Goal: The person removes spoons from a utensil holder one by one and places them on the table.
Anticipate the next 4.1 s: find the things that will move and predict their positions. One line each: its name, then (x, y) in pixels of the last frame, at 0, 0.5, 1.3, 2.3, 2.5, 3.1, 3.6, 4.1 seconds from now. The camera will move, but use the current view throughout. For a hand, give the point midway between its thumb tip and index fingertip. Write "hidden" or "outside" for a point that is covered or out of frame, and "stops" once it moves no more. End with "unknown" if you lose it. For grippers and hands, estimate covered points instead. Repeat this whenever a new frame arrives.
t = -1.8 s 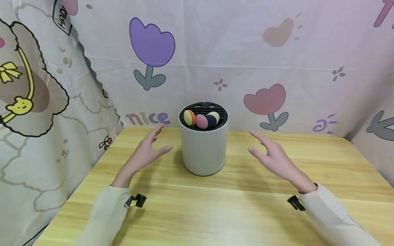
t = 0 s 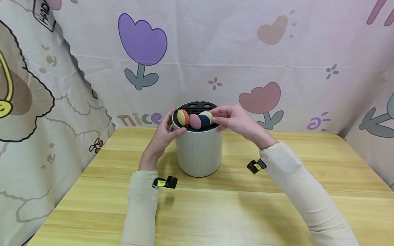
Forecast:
pale yellow spoon: (208, 115) (211, 110) (220, 84) (231, 96) (233, 102) (234, 120) (233, 131) (233, 137)
right hand: (207, 118) (213, 110) (220, 84) (231, 94) (232, 101) (232, 120) (230, 130) (229, 137)

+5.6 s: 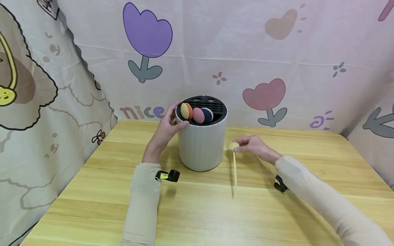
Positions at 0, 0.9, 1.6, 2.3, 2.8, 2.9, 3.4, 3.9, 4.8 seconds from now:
right hand: (231, 147) (228, 150) (228, 151) (230, 144) (229, 134) (230, 132) (231, 130) (232, 117) (211, 110)

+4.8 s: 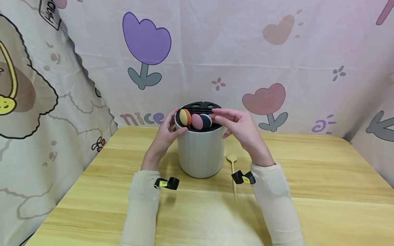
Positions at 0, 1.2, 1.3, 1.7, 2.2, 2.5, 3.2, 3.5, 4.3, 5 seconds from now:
light gray spoon: (211, 120) (213, 114) (214, 114) (215, 112) (228, 109) (239, 107) (254, 111) (253, 114) (244, 126) (240, 126)
right hand: (210, 115) (216, 114) (217, 113) (219, 112) (234, 110) (246, 109) (263, 113) (262, 115) (250, 123) (238, 126)

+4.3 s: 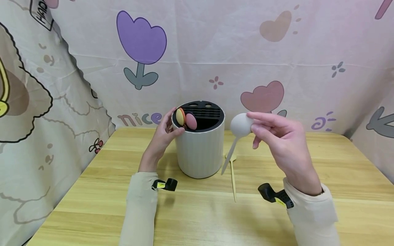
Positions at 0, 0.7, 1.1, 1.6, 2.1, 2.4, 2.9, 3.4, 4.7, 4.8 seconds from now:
light gray spoon: (241, 126) (238, 126) (232, 125) (235, 136) (241, 146) (242, 150) (244, 155) stops
right hand: (248, 123) (236, 126) (229, 124) (232, 136) (239, 146) (240, 151) (240, 155) (240, 157) (243, 150) (246, 148)

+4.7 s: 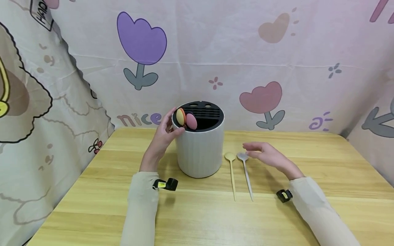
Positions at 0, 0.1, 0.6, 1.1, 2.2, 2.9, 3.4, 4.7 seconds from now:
pink spoon: (191, 122) (191, 122) (191, 122) (191, 122) (191, 121) (194, 118) (199, 105) hidden
right hand: (243, 149) (245, 147) (248, 147) (241, 144) (188, 121) (194, 118) (198, 104) unknown

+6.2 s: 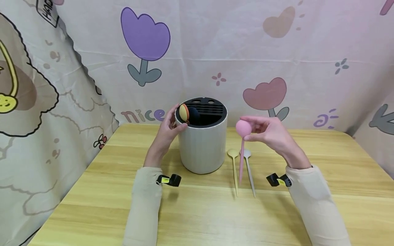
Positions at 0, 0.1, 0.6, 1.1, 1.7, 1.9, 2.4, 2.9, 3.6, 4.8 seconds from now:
pink spoon: (243, 128) (244, 130) (247, 136) (249, 139) (261, 146) (260, 150) (260, 154) stops
right hand: (239, 129) (239, 131) (242, 139) (245, 142) (256, 149) (256, 152) (255, 155) (254, 153) (253, 151) (214, 107)

